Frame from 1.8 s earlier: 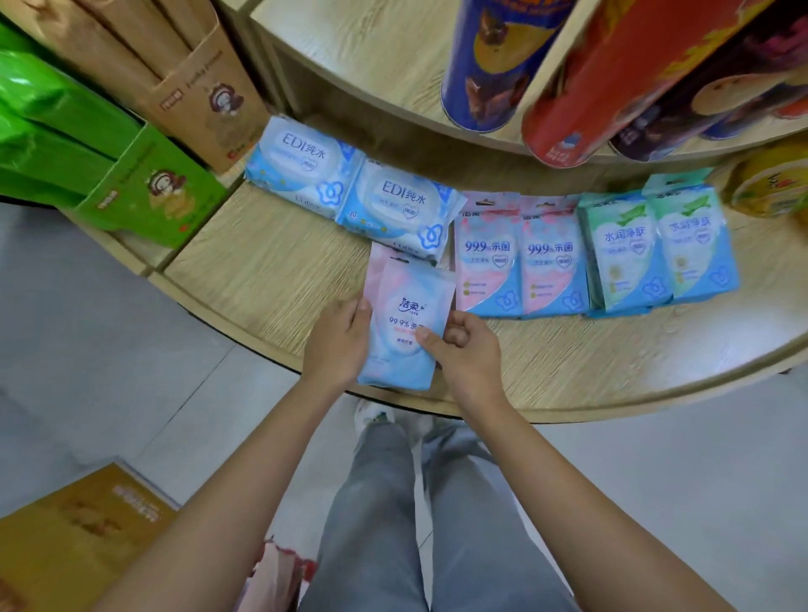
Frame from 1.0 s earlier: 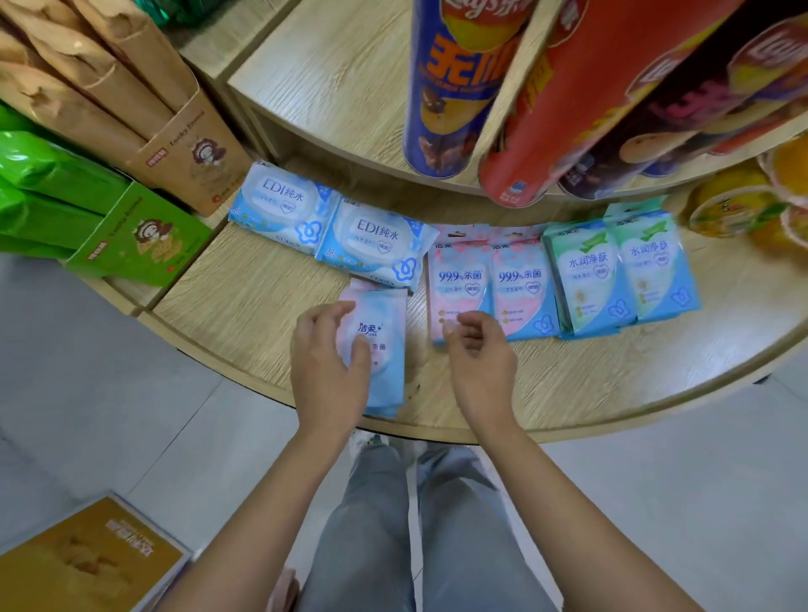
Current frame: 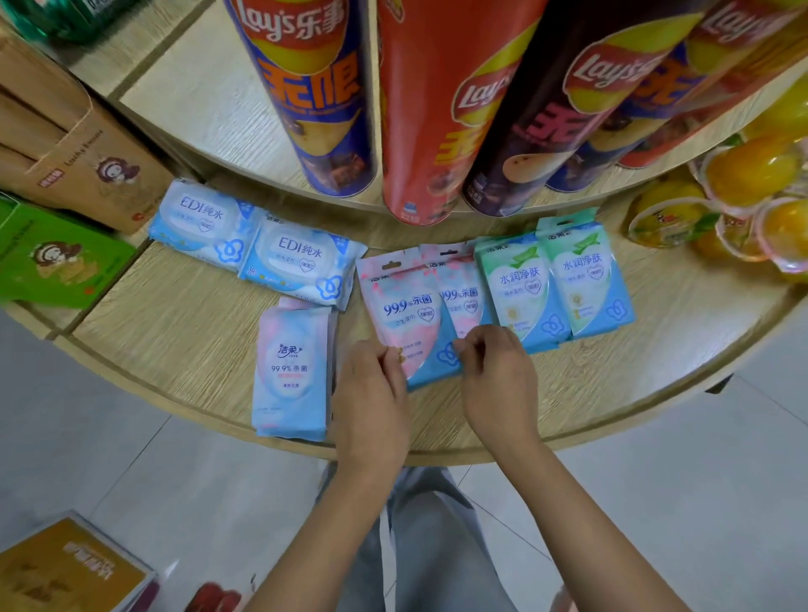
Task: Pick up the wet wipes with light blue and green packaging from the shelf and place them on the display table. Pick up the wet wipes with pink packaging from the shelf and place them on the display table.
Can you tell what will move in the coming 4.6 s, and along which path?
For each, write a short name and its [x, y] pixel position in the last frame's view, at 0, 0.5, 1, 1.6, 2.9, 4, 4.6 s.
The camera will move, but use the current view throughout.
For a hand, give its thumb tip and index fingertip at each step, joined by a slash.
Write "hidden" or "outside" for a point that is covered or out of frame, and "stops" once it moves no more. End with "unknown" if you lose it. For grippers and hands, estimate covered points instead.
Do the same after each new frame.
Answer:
pink 99.9% wipes pack: [409, 317] [455, 306] [457, 304] [378, 381] [389, 392] hidden hidden
left hand: [388, 350]/[386, 359] [432, 341]/[430, 348] [454, 341]/[443, 309] [373, 417]/[362, 382] [452, 449]/[468, 440] outside outside
right hand: [463, 337]/[466, 346] [499, 339]/[500, 348] [478, 349]/[486, 349] [390, 413]/[403, 402] [542, 465]/[528, 464] outside outside

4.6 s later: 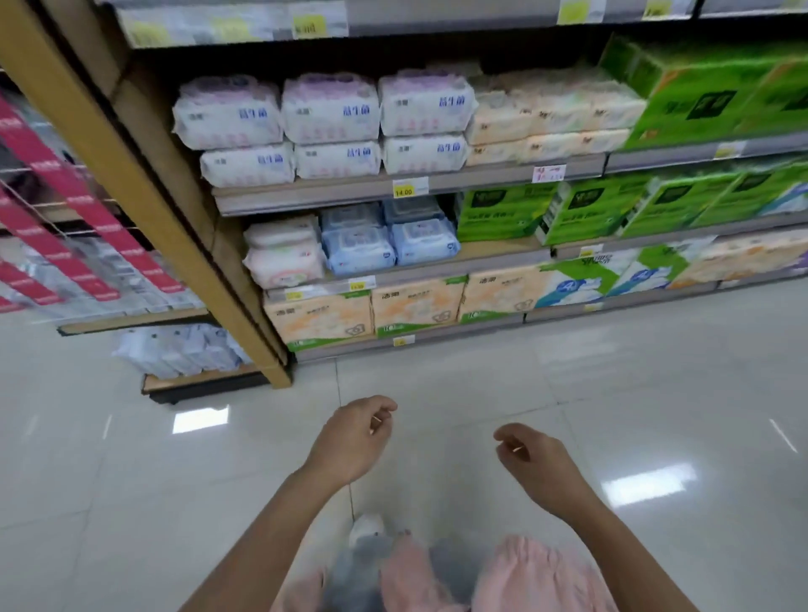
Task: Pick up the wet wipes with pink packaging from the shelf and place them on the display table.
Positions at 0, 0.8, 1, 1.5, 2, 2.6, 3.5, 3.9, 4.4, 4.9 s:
left hand: [390, 405]/[398, 395] [454, 100]/[467, 80] [446, 17]/outside outside outside outside outside outside outside outside
right hand: [502, 446]/[494, 437] [512, 114]/[507, 109] [507, 42]/[502, 22] outside outside outside outside outside outside outside

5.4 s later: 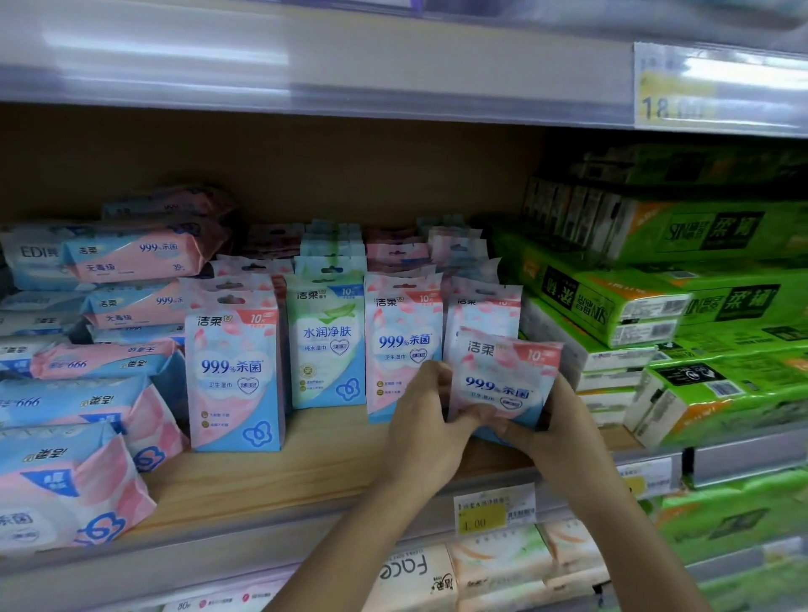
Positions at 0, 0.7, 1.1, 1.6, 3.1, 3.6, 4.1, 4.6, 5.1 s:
pink 99.9% wipes pack: [501, 387] [380, 387] [384, 386] [344, 401] hidden hidden hidden hidden hidden
pink 99.9% wipes pack: [484, 315] [481, 354] [503, 353] [502, 408] hidden hidden hidden hidden hidden
left hand: [495, 407]/[462, 379] [375, 409]/[362, 379] [378, 409]/[364, 382] [331, 437]/[325, 401] unknown
right hand: [484, 420]/[505, 379] [482, 375]/[496, 364] [510, 374]/[535, 363] [513, 463]/[509, 413] unknown

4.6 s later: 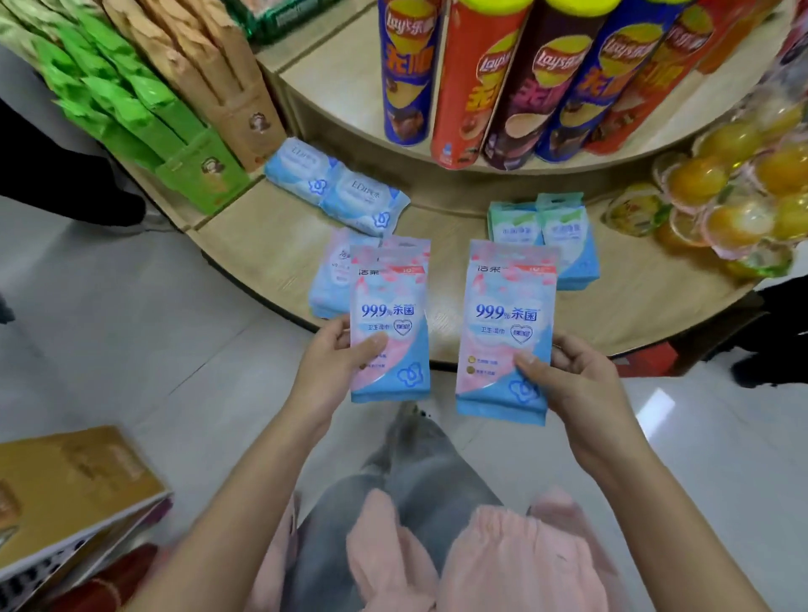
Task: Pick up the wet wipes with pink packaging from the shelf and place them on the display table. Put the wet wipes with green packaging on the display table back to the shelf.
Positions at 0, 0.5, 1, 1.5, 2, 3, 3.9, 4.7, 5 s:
pink 99.9% wipes pack: [390, 324] [418, 288] [452, 292] hidden hidden hidden hidden hidden hidden
pink 99.9% wipes pack: [508, 332] [466, 282] [485, 291] [461, 288] [460, 283] [490, 261] stops
green and blue wipes pack: [568, 240] [568, 240] [568, 240] [568, 240] [568, 240] [564, 240] [619, 258] [622, 241] [665, 251]
green and blue wipes pack: hidden hidden hidden hidden hidden hidden [589, 254] [549, 242] [595, 225]
left hand: [385, 337]/[381, 322] [417, 299]/[415, 290] [471, 316]/[460, 296] [454, 316]/[434, 289] [445, 318]/[436, 293] [557, 274]/[549, 249] [601, 259]/[588, 245] [542, 249]/[540, 239] [582, 233]/[595, 225]
right hand: [517, 353]/[517, 324] [473, 306]/[470, 291] [491, 314]/[494, 295] [465, 307]/[471, 291] [467, 315]/[477, 303] [579, 237]/[584, 251] [632, 253]/[611, 269] [633, 251]/[640, 243] [676, 272]/[689, 258]

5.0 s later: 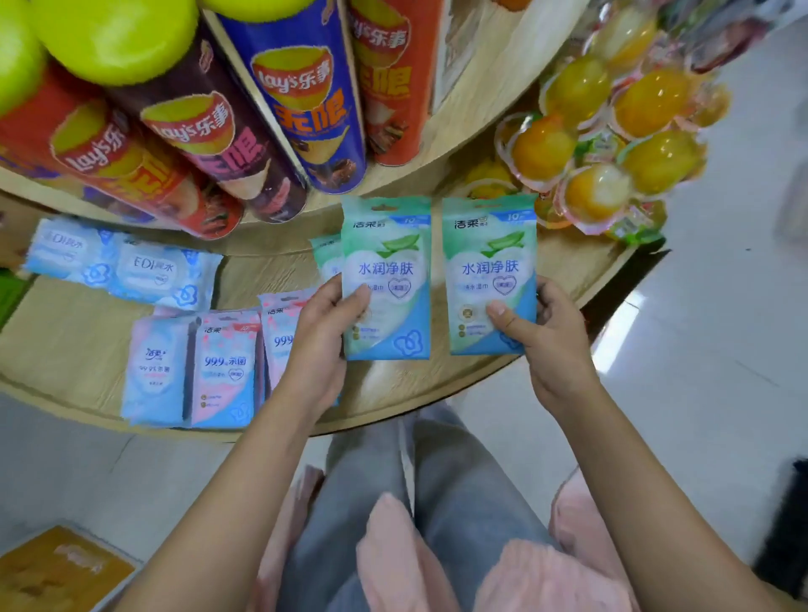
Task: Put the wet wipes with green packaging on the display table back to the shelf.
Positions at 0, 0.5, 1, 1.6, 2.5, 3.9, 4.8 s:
green and blue wipes pack: [489, 275] outside outside hidden hidden hidden hidden
green and blue wipes pack: [386, 279] outside outside outside hidden hidden hidden
left hand: [375, 292]/[386, 279] outside outside unknown
right hand: [494, 311]/[509, 286] outside outside unknown

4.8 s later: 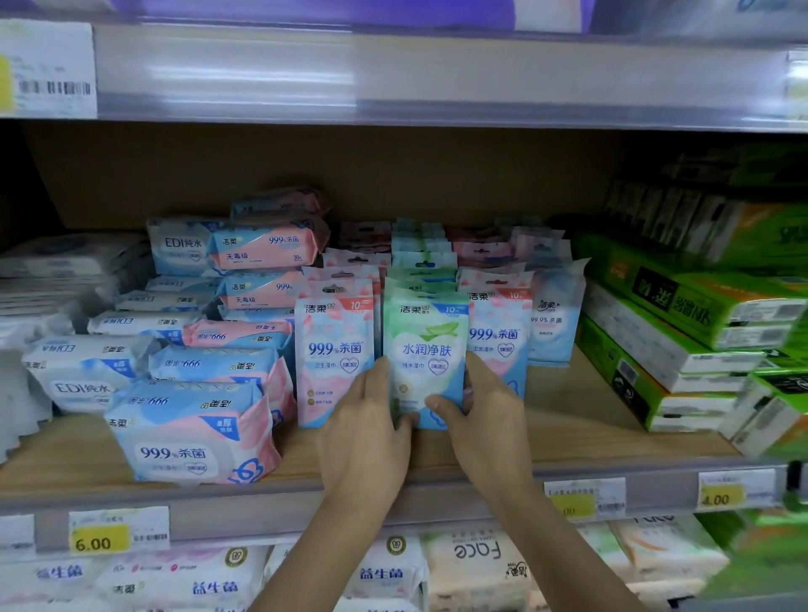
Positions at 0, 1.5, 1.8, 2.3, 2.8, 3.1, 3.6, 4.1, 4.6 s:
green and blue wipes pack: [429, 360] [394, 425] hidden hidden hidden hidden hidden hidden hidden
left hand: [413, 403]/[383, 344] outside outside unknown
right hand: [429, 395]/[450, 352] outside outside unknown

